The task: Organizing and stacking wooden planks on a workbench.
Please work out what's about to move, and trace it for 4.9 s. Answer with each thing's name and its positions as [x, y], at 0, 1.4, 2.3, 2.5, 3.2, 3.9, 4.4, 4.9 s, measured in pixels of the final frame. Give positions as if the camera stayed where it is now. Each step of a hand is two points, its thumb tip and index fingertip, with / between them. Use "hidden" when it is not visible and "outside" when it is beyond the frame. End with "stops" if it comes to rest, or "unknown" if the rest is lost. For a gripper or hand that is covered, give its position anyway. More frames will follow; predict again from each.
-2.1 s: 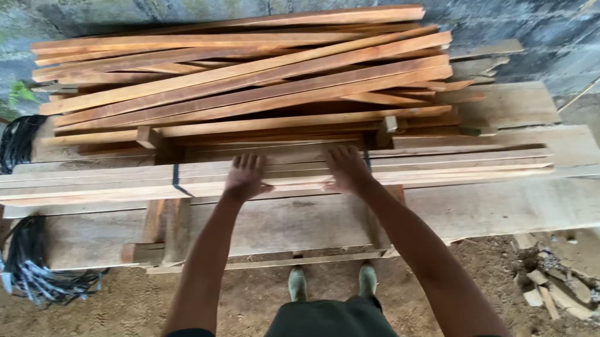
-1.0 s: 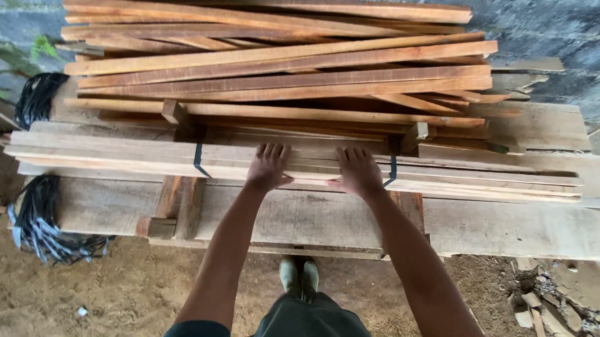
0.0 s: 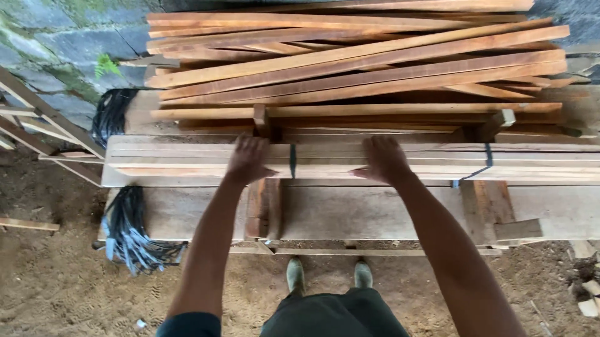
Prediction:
strapped bundle of pale wooden planks: [394, 161] [386, 156] [383, 156] [375, 158] [359, 164] [368, 158] [373, 153] [372, 155]
left hand: [272, 175]/[268, 141] [261, 172]/[244, 144] [254, 171]/[242, 141] [210, 174]/[193, 140] [188, 176]/[171, 149] [124, 143]/[141, 139] [136, 152]/[149, 145] [133, 155]/[146, 147]
right hand: [356, 175]/[366, 147] [333, 171]/[344, 145] [280, 172]/[294, 143] [246, 173]/[261, 146] [241, 175]/[249, 151] [211, 174]/[224, 147] [199, 171]/[214, 142] [203, 168]/[214, 140]

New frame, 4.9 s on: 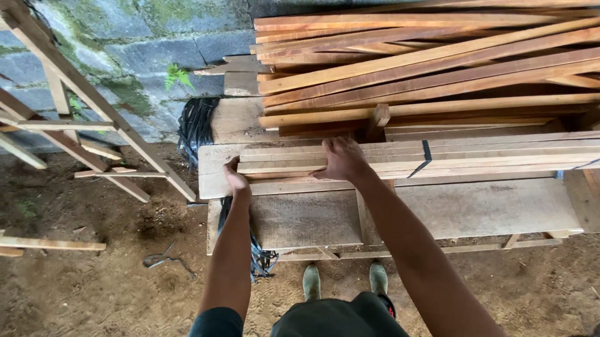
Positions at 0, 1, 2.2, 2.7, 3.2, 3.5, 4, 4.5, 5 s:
strapped bundle of pale wooden planks: [520, 155] [522, 158] [519, 157] [522, 159] [521, 158] [526, 160] [501, 161] stops
left hand: [230, 164]/[240, 155] [230, 161]/[239, 155] [407, 172]/[395, 145] [410, 173]/[400, 149] [405, 174]/[396, 148] [423, 174]/[406, 147] [444, 175]/[443, 146] [451, 171]/[444, 140] [450, 179]/[434, 149]
right hand: [316, 176]/[328, 146] [321, 177]/[318, 144] [454, 175]/[461, 146] [456, 176]/[468, 148] [455, 174]/[466, 146] [458, 174]/[469, 149] [485, 173]/[483, 141] [548, 172]/[560, 147] [553, 173]/[566, 146]

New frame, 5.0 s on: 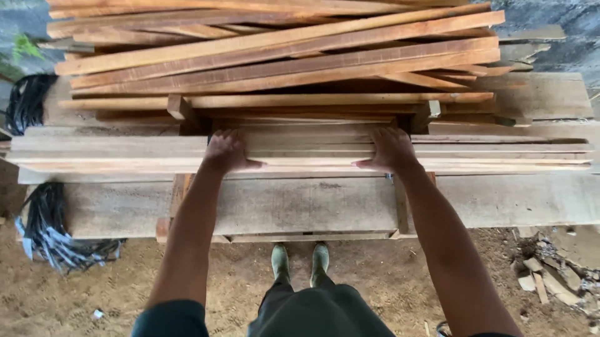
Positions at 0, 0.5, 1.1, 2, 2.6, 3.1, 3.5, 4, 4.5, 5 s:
strapped bundle of pale wooden planks: [309, 153] [309, 172] [307, 176] [307, 155] stops
left hand: [261, 167]/[245, 137] [259, 182]/[244, 154] [257, 183]/[245, 153] [297, 156]/[299, 134] [245, 159]/[239, 136] [246, 158]/[239, 135] [244, 156]/[240, 136] [245, 156]/[239, 135] [247, 157]/[244, 138] [263, 182]/[274, 146]
right hand: [357, 166]/[371, 139] [361, 185]/[376, 162] [360, 185]/[373, 153] [298, 158]/[299, 136] [359, 162]/[375, 134] [359, 161]/[376, 134] [358, 161]/[376, 135] [359, 161]/[375, 135] [361, 160]/[374, 135] [353, 181]/[353, 144]

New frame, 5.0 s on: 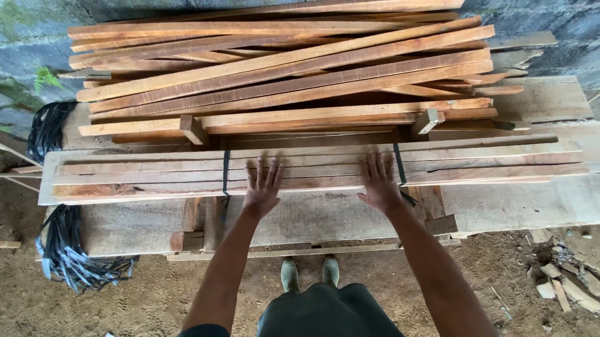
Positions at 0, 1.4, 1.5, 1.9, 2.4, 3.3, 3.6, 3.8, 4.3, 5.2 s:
strapped bundle of pale wooden planks: [315, 169] [316, 182] [316, 181] [317, 161] [312, 153] [312, 156] [312, 155] [312, 154] [312, 156] [313, 151]
left hand: [273, 198]/[284, 163] [260, 206]/[279, 171] [261, 199]/[279, 167] [265, 169]/[272, 148] [286, 168]/[286, 129] [265, 175]/[267, 142] [265, 171]/[266, 142] [266, 174]/[267, 142] [275, 169]/[271, 140] [273, 171]/[272, 138]
right hand: [362, 194]/[360, 158] [373, 195]/[358, 166] [373, 192]/[360, 164] [376, 168]/[370, 145] [332, 166]/[327, 131] [352, 169]/[358, 137] [351, 168]/[358, 138] [353, 170]/[358, 138] [368, 167]/[358, 138] [351, 164]/[360, 134]

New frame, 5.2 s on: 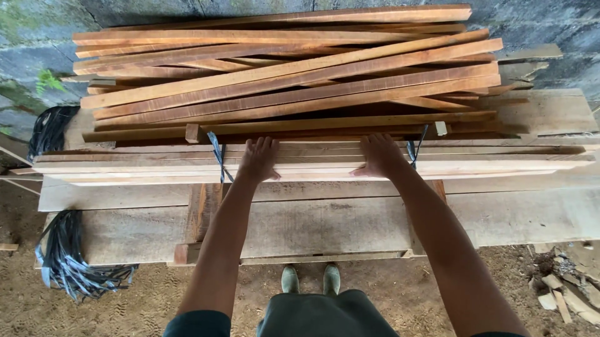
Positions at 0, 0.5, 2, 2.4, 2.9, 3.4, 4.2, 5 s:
strapped bundle of pale wooden planks: [316, 161] [316, 162] [316, 193] [316, 204] [314, 206] [314, 183] [314, 174] [314, 174]
left hand: [275, 180]/[275, 147] [274, 179]/[276, 143] [272, 205]/[271, 174] [273, 218]/[270, 183] [276, 221]/[275, 179] [271, 204]/[265, 171] [282, 201]/[276, 161] [276, 180]/[271, 159]
right hand: [355, 175]/[364, 145] [355, 172]/[364, 145] [356, 209]/[366, 179] [357, 216]/[365, 184] [356, 213]/[358, 177] [353, 196]/[359, 164] [350, 186]/[356, 158] [348, 179]/[361, 152]

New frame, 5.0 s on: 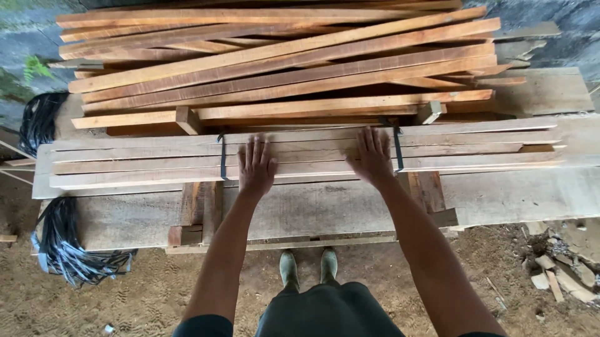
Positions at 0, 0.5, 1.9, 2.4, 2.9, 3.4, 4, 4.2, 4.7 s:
strapped bundle of pale wooden planks: [311, 154] [315, 156] [317, 149] [315, 154] [343, 116] [466, 143] [543, 201] [570, 211] outside
left hand: [273, 160]/[268, 140] [282, 168]/[270, 143] [254, 160]/[249, 173] [251, 147]/[250, 158] [253, 97]/[246, 98] [380, 80]/[361, 76] [511, 132]/[477, 121] [536, 146]/[498, 133] outside/[578, 141]
right hand: [345, 158]/[358, 131] [348, 163]/[360, 135] [326, 114]/[339, 129] [343, 136]/[361, 139] [393, 113]/[420, 107] [536, 151]/[556, 165] outside/[595, 248] outside outside

